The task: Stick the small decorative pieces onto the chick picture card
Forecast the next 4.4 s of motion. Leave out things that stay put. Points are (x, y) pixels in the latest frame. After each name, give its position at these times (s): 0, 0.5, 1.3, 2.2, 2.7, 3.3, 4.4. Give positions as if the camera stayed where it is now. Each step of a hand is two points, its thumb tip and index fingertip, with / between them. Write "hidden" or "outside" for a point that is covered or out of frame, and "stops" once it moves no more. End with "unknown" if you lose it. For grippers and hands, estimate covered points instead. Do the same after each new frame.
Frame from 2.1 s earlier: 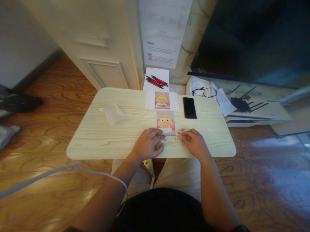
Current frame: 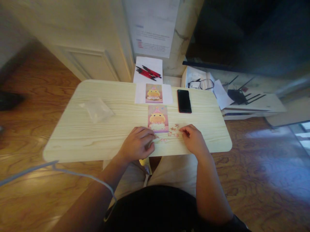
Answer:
small pink and white decorative piece: (176, 135) (174, 136) (176, 129) (173, 132) (173, 132) (161, 124) (162, 125)
left hand: (152, 145)/(157, 140) (152, 145)/(157, 141) (153, 145)/(158, 141) (153, 145)/(158, 140) (153, 143)/(159, 134) stops
right hand: (185, 133)/(179, 131) (177, 137)/(177, 132) (180, 131)/(177, 128) (175, 132)/(177, 131) (175, 130)/(175, 129) (164, 125)/(163, 124) (165, 126)/(162, 122)

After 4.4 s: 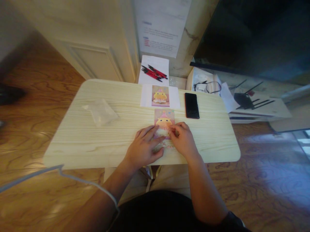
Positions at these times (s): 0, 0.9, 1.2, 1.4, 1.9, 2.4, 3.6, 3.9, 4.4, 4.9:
small pink and white decorative piece: (169, 130) (167, 131) (168, 131) (168, 131) (167, 131) (174, 130) (172, 131) (172, 132) (172, 132) (174, 134)
right hand: (172, 132)/(169, 127) (169, 132)/(168, 129) (171, 131)/(171, 129) (171, 131)/(171, 129) (170, 132)/(168, 131) (176, 129)/(176, 129) (174, 132)/(172, 131) (174, 131)/(172, 131) (174, 132)/(173, 131) (177, 134)/(177, 132)

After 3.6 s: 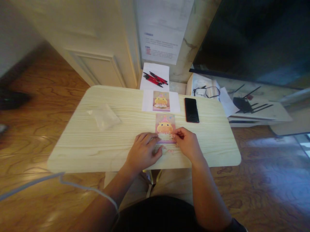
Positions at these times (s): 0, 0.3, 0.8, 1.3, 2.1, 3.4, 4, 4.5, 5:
small pink and white decorative piece: (172, 135) (173, 136) (173, 136) (175, 138) (175, 138) (175, 139) (174, 139) (168, 136) (166, 136)

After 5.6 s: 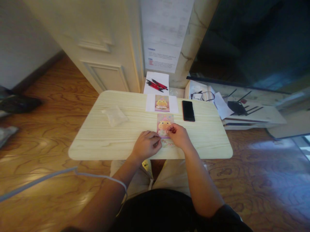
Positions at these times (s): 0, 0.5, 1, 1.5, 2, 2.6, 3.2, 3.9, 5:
left hand: (160, 141)/(161, 141) (159, 141)/(160, 141) (159, 139)/(161, 136) (157, 138)/(158, 136) (158, 139)/(158, 136) (159, 138)/(159, 135) (159, 138)/(159, 135) (159, 138)/(158, 135) (160, 138)/(160, 137)
right hand: (168, 132)/(167, 131) (171, 130)/(167, 127) (170, 132)/(168, 130) (165, 133)/(164, 131) stops

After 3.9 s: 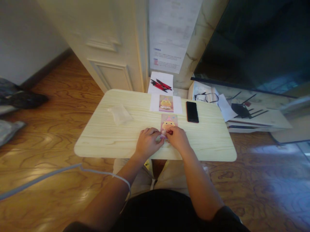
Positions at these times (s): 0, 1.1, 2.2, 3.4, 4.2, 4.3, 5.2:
right hand: (167, 133)/(166, 134) (168, 134)/(166, 133) (168, 134)/(167, 134) (169, 129)/(165, 127) (169, 131)/(168, 131) stops

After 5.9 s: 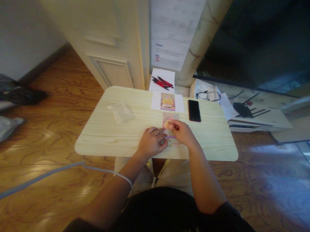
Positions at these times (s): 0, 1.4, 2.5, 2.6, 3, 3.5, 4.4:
right hand: (172, 128)/(168, 124) (175, 130)/(174, 130) (173, 133)/(171, 128) (173, 133)/(171, 128) (174, 133)/(172, 129) stops

